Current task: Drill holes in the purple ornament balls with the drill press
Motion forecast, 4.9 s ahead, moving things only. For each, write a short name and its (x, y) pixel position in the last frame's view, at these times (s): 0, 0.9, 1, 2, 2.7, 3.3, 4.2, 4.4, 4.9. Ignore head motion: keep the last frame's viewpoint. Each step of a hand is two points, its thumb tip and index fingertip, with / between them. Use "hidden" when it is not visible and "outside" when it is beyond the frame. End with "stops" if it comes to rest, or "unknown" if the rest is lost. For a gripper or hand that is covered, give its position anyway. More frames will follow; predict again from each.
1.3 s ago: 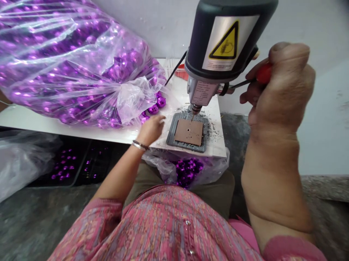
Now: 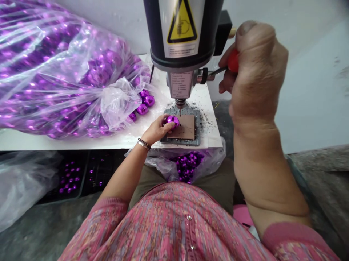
drill press feed lever with red knob: (232, 62) (228, 69) (227, 72) (213, 98) (233, 54) (231, 62) (229, 69) (228, 70) (228, 72)
purple ornament ball: (173, 122) (181, 120) (181, 121) (180, 122) (183, 139) hidden hidden hidden hidden
purple ornament ball: (142, 109) (142, 109) (142, 109) (142, 109) (142, 109) (142, 109) (174, 121) (176, 121) (179, 121)
left hand: (175, 123)/(173, 118) (185, 127)/(182, 115) (185, 128)/(182, 115) (185, 128)/(183, 119) (190, 147)/(188, 136) (147, 110)/(147, 110) (180, 129)/(174, 114) (179, 129)/(177, 113) (183, 127)/(179, 112)
right hand: (247, 14)/(228, 57) (236, 32)/(234, 67) (229, 42)/(233, 70) (206, 108)/(207, 107) (237, 1)/(225, 45) (238, 15)/(225, 59) (232, 27)/(225, 63) (233, 28)/(235, 66) (232, 35)/(232, 67)

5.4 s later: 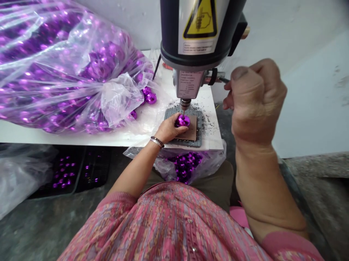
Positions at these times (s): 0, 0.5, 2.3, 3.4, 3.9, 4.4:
drill press feed lever with red knob: (230, 83) (223, 95) (244, 72) (240, 78) (228, 84) (224, 92)
purple ornament ball: (151, 98) (151, 98) hidden (180, 122) (183, 122) (183, 122)
right hand: (237, 69)/(239, 91) (226, 103)/(218, 107) (256, 36)/(237, 75) (246, 44)/(245, 74) (234, 75)/(234, 94) (223, 97)/(222, 106)

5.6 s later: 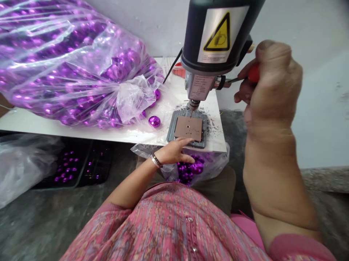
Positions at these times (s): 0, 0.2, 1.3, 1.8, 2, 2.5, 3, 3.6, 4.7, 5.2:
drill press feed lever with red knob: (252, 73) (252, 77) (248, 86) (245, 88) (245, 89) (243, 91) (249, 82) (259, 50) (253, 71) (236, 89)
purple ornament ball: (154, 121) (157, 120) (158, 137) hidden hidden hidden hidden hidden hidden hidden
purple ornament ball: hidden hidden hidden hidden hidden (147, 116) (178, 125) (186, 121) (189, 122) (190, 122)
left hand: (192, 159)/(193, 141) (163, 124)/(163, 117) (154, 134)/(158, 133) (98, 134)/(98, 128) (155, 121)/(159, 115) (149, 121)/(147, 111) (180, 132)/(178, 121) (186, 126)/(187, 119) (192, 129)/(191, 119) (191, 129)/(191, 122)
right hand: (265, 41)/(248, 64) (264, 45)/(245, 65) (259, 60)/(242, 80) (258, 64)/(240, 86) (256, 66)/(238, 89) (254, 67)/(241, 91) (261, 51)/(247, 81) (277, 7)/(245, 37) (266, 35)/(258, 66) (239, 90)/(240, 97)

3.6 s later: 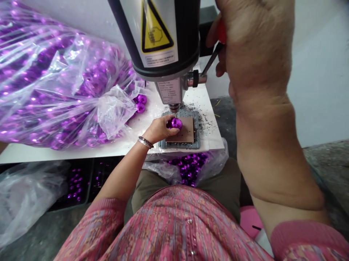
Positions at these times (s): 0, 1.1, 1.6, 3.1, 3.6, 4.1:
drill press feed lever with red knob: (221, 36) (219, 65) (207, 88) (222, 65) (218, 76) (218, 78)
purple ornament ball: (175, 124) (179, 124) (180, 124) (181, 140) hidden hidden
left hand: (176, 130)/(176, 121) (182, 132)/(181, 120) (182, 131)/(181, 123) (184, 151)/(185, 136) unknown
right hand: outside/(201, 25) (220, 17)/(224, 58) (211, 89)/(215, 97) (224, 18)/(212, 60) (226, 37)/(211, 70) (224, 38)/(216, 76)

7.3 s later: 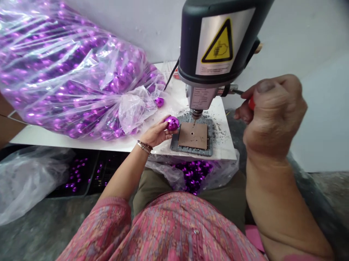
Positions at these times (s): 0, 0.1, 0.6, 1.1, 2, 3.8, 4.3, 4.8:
drill press feed lever with red knob: (250, 102) (250, 101) (251, 102) (251, 103) (238, 103) (257, 89) (256, 94) (255, 96)
purple ornament ball: (172, 123) (178, 127) (188, 128) (192, 129) (194, 130) hidden hidden hidden
left hand: (171, 122)/(172, 116) (178, 124)/(177, 118) (192, 130)/(189, 121) (194, 137)/(193, 124) (196, 138)/(194, 125) unknown
right hand: (263, 83)/(248, 100) (264, 82)/(249, 100) (262, 79)/(251, 99) (263, 82)/(250, 99) (240, 109)/(237, 117) (273, 61)/(254, 96) (274, 67)/(252, 94) (269, 70)/(253, 94)

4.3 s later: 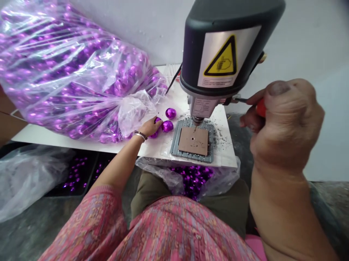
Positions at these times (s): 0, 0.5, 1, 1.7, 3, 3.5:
drill press feed lever with red knob: (260, 107) (259, 108) (258, 109) (258, 112) (232, 122) (269, 82)
purple ornament ball: (158, 122) (161, 122) (185, 135) (194, 134) (195, 135) (193, 143)
left hand: (160, 120)/(160, 116) (156, 116)/(161, 112) (190, 137)/(188, 129) (196, 141)/(195, 125) (197, 142)/(196, 127) (197, 152)/(196, 137)
right hand: (280, 80)/(256, 105) (275, 83)/(257, 105) (274, 86)/(258, 105) (269, 88)/(260, 107) (225, 137)/(223, 125) (284, 39)/(260, 72)

